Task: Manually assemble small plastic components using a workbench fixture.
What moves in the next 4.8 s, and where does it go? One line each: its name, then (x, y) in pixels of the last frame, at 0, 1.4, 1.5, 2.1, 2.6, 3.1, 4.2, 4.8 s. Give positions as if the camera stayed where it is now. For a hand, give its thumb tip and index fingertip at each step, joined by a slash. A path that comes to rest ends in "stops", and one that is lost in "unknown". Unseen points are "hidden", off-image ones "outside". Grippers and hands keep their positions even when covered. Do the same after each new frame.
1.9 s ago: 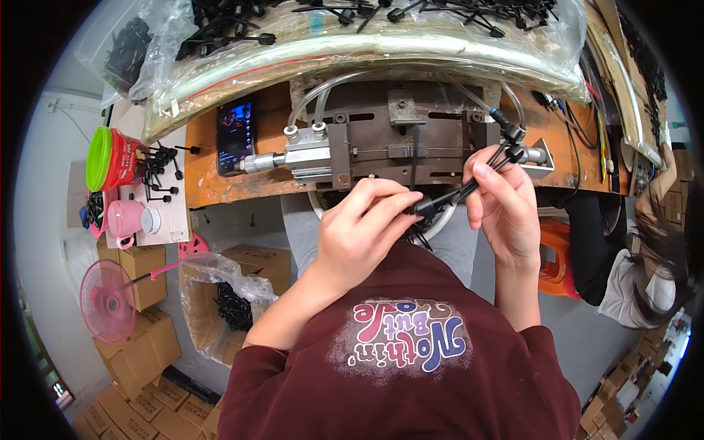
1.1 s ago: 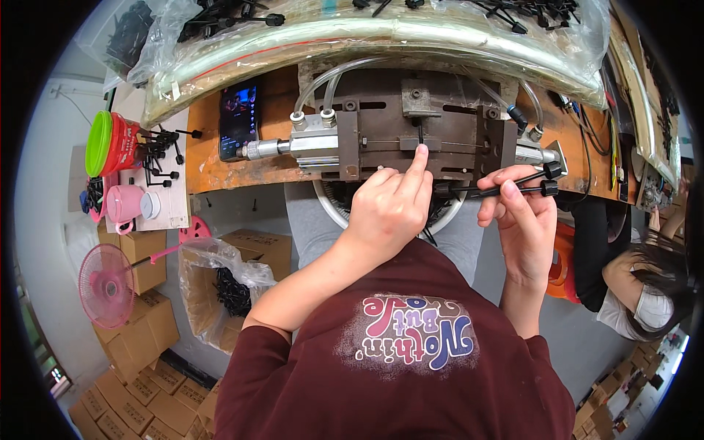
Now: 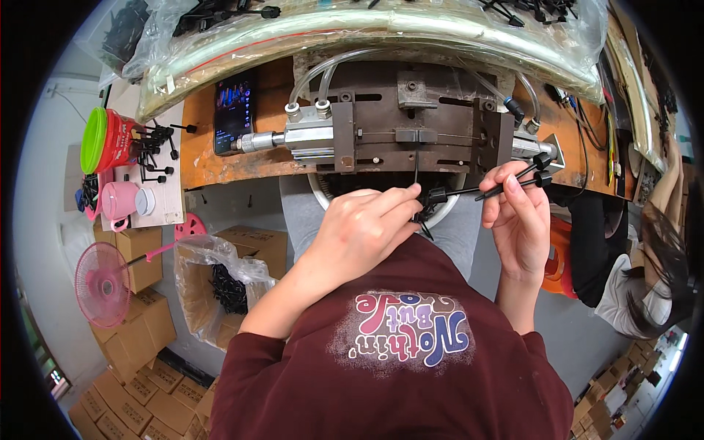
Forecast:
black plastic wand: (417, 170) (415, 132) (416, 131) (417, 131) (418, 131) hidden hidden hidden
black plastic wand: (517, 176) (529, 184) (530, 186) (541, 198) (540, 194) (517, 221) (415, 130) (417, 131)
black plastic wand: (515, 187) (533, 198) (536, 199) (550, 206) (546, 203) (520, 229) (515, 217) (461, 189)
left hand: (410, 227)/(412, 209) (415, 187)/(416, 170) (416, 186)/(418, 171) (417, 187)/(417, 172) (417, 187)/(417, 172) (422, 243)/(423, 209) (415, 185)/(415, 168) (414, 185)/(415, 171)
right hand: (514, 178)/(497, 174) (511, 186)/(504, 168) (522, 186)/(506, 172) (545, 199)/(529, 183) (528, 195)/(534, 172) (492, 192)/(499, 165) (485, 272)/(546, 173) (443, 208)/(454, 193)

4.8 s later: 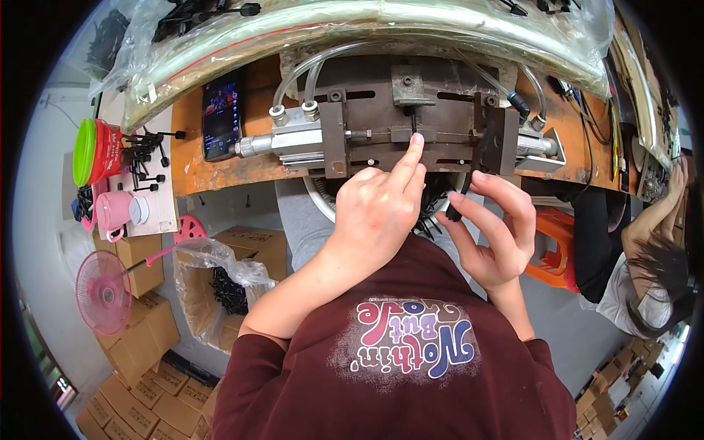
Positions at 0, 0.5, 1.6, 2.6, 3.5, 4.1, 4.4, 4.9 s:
black plastic wand: (415, 129) (416, 154) hidden hidden hidden hidden hidden hidden
black plastic wand: (463, 192) (447, 154) (414, 137) (434, 254) (426, 250) (423, 242) (425, 242) (426, 212)
left hand: (413, 187)/(414, 172) (410, 218)/(411, 202) (408, 222)/(404, 209) (386, 171)/(408, 179) (397, 178)/(410, 184) (403, 189)/(415, 192) (406, 194)/(418, 196) (420, 218)/(432, 214)
right hand: (444, 213)/(455, 197) (436, 194)/(446, 180) (421, 194)/(424, 180) (445, 328)/(452, 290) (431, 315)/(440, 283) (420, 301)/(433, 274) (421, 301)/(433, 272) (422, 273)/(440, 248)

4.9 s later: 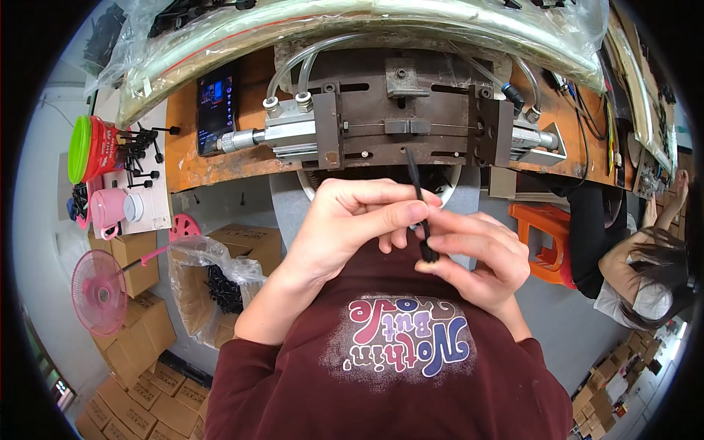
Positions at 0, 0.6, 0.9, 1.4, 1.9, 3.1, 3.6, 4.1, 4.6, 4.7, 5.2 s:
white basket of black wands: (380, 177) (380, 177) (380, 177) (380, 177) (379, 194) (389, 196) (379, 193) (375, 184) (376, 187) (372, 189) (382, 190)
black plastic wand: (420, 203) (405, 121) (408, 122) (413, 157) hidden hidden hidden hidden hidden hidden hidden
left hand: (415, 208)/(427, 204) (385, 215)/(393, 204) (373, 213)/(375, 207) (344, 207)/(343, 194) (368, 219)/(366, 175) (303, 181)/(280, 156) (299, 183)/(279, 159) (300, 177)/(288, 158) (310, 181)/(293, 159) stops
right hand: (417, 265)/(436, 238) (410, 179)/(411, 169) (411, 178)/(414, 167) (415, 226)/(426, 212) (396, 214)/(402, 203) (395, 231)/(393, 230) (391, 248)/(391, 240) (413, 224)/(416, 215) (393, 238)/(390, 234) (406, 197)/(404, 194) outside

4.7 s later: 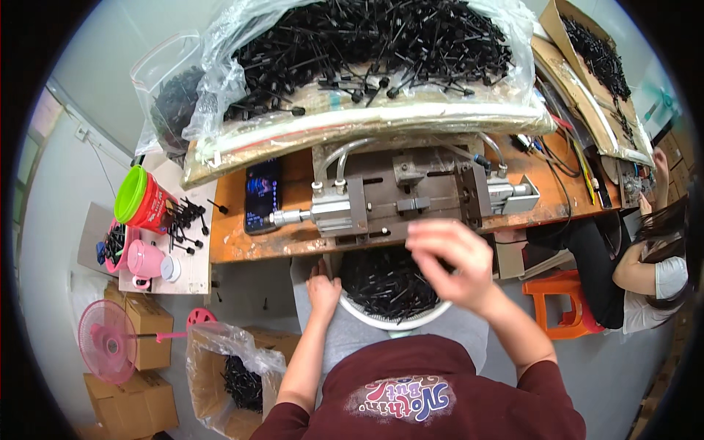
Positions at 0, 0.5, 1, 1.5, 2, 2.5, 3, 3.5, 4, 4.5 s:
black plastic wand: hidden hidden hidden (429, 130) (416, 229) (409, 206) (414, 203) (413, 204) hidden hidden
black plastic wand: hidden hidden hidden hidden (426, 227) (492, 225) (467, 232) (461, 228) (417, 246) (407, 212)
black plastic wand: hidden hidden hidden hidden (441, 282) (471, 252) (463, 264) (463, 261) hidden hidden
left hand: (335, 279)/(319, 260) (339, 280)/(321, 260) (336, 282)/(319, 262) (369, 298)/(369, 278) (424, 281)/(417, 255) (413, 255)/(415, 235) (422, 249)/(421, 230) (417, 251)/(417, 235) (421, 279)/(428, 252) (408, 254)/(414, 240)
right hand: (419, 251)/(416, 244) (380, 90)/(367, 87) (386, 82)/(375, 71) (422, 126)/(408, 112) (419, 260)/(413, 231) (460, 254)/(454, 225) (455, 267)/(456, 246) (463, 262)/(458, 243) (426, 279)/(424, 261) (458, 244)/(448, 229)

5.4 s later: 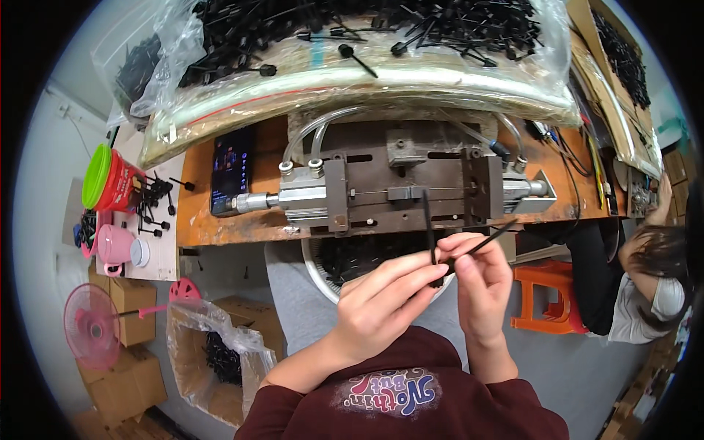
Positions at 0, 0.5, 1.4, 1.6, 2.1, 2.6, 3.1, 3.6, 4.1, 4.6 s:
black plastic wand: (431, 236) (410, 190) (408, 186) (410, 214) hidden hidden hidden hidden hidden hidden
black plastic wand: (481, 244) (494, 249) (448, 233) (437, 229) (414, 186) (408, 187) (406, 248) hidden hidden hidden
black plastic wand: hidden hidden hidden hidden hidden hidden hidden (301, 51) (446, 189) (418, 211)
black plastic wand: hidden hidden hidden hidden hidden hidden hidden hidden (472, 125) (366, 189)
black plastic wand: hidden hidden hidden hidden hidden hidden hidden (347, 13) (422, 80) (316, 173)
left hand: (429, 286)/(438, 267) (411, 251)/(415, 230) (408, 245)/(412, 225) (399, 282)/(406, 261) (360, 132)/(368, 113) (340, 44)/(363, 16) (341, 50)/(345, 38) (329, 27)/(335, 15) (442, 155)/(443, 118) (347, 211)/(348, 177)
right hand: (458, 262)/(455, 254) (502, 256)/(510, 217) (437, 276)/(442, 258) (434, 270)/(437, 251) (428, 244)/(423, 230) (421, 249)/(417, 232) (408, 304)/(413, 293) (401, 316)/(409, 296) (429, 269)/(456, 250) (424, 267)/(423, 247)

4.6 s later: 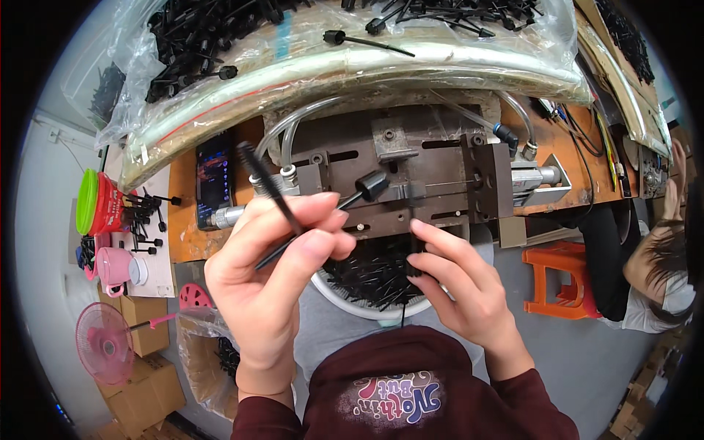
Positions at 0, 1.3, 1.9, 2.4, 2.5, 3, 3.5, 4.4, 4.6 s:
black plastic wand: (336, 209) (407, 235) (398, 186) (400, 192) (400, 192) hidden hidden hidden hidden
black plastic wand: (275, 196) (337, 229) (354, 224) (397, 257) (405, 260) (421, 268) (430, 269) (424, 272) (422, 272)
left hand: (315, 238)/(315, 194) (375, 268)/(317, 180) (368, 299)/(341, 230) (393, 317)/(398, 294) (395, 318)/(401, 298) (412, 328)/(415, 303) (414, 342)/(418, 320) (410, 338)/(410, 317) (410, 338)/(410, 317)
right hand: (423, 276)/(420, 257) (423, 295)/(417, 276) (412, 250)/(409, 232) (412, 253)/(406, 235) (421, 248)/(412, 228) (440, 216)/(413, 230) (455, 220)/(421, 239) (440, 238)/(411, 252) (436, 241)/(407, 253)

